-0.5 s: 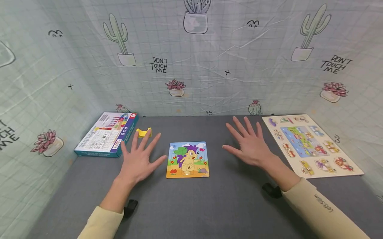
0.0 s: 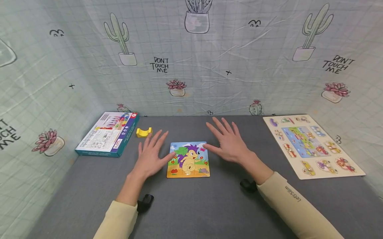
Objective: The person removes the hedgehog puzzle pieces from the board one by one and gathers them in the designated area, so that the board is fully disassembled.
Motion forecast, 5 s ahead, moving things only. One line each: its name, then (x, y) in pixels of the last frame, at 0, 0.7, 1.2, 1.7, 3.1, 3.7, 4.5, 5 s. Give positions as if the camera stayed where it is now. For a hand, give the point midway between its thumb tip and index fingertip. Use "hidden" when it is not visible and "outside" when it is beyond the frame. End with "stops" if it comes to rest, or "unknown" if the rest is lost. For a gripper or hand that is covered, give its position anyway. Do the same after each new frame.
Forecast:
blue sky and green leaf corner puzzle piece: (177, 148) (177, 148) (177, 148) (176, 147) (177, 146) (191, 141) (212, 137) (213, 138)
left hand: (170, 143) (169, 152) (170, 155) unknown
right hand: (205, 135) (182, 139) (175, 146) (175, 150) (174, 145) (188, 139) (210, 133) (211, 134)

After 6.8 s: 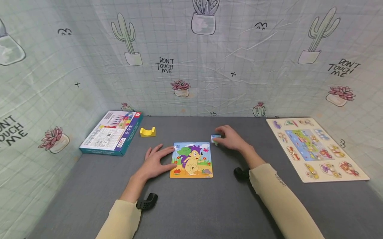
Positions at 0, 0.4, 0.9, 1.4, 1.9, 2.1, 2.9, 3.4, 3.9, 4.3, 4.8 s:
right hand: (213, 136) (203, 138) (191, 144) (189, 149) (189, 151) (189, 150) (189, 148) stops

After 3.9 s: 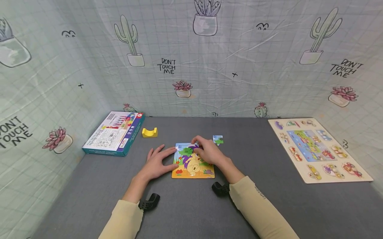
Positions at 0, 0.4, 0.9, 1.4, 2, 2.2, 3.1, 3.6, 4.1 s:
purple spikes and green leaf puzzle piece: (193, 148) (193, 148) (193, 148) (194, 147) (209, 140) (215, 138) (227, 137) (231, 137) (231, 139)
right hand: (191, 147) (192, 147) (191, 146) (193, 144) (209, 139) (214, 136) (228, 135) (231, 136) (231, 138)

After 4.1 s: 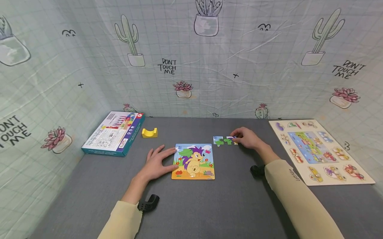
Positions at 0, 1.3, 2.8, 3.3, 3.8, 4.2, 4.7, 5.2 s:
pink butterfly corner puzzle piece: (205, 149) (205, 149) (205, 149) (205, 149) (205, 149) (205, 148) (206, 146) (217, 141)
right hand: (231, 139) (224, 134) (202, 152) (202, 153) (201, 151) (202, 147) (205, 143) (216, 138)

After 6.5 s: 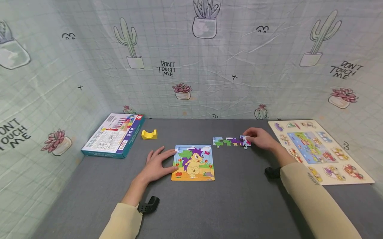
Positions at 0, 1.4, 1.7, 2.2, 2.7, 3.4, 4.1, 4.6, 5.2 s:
right hand: (244, 138) (244, 142) (244, 141) (240, 136) (222, 136) (192, 149) (184, 160) (183, 162) (184, 158)

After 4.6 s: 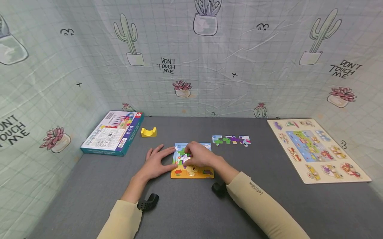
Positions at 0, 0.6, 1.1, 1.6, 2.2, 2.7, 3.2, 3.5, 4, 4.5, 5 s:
red flower and purple spikes puzzle piece: (181, 159) (181, 159) (182, 158) (192, 153) (210, 151) (218, 151) (218, 152) (218, 152) (219, 152) hidden hidden
right hand: (183, 160) (184, 156) (185, 154) (194, 150) (213, 148) (222, 148) (221, 149) (220, 153) (220, 152) (206, 150) (192, 154)

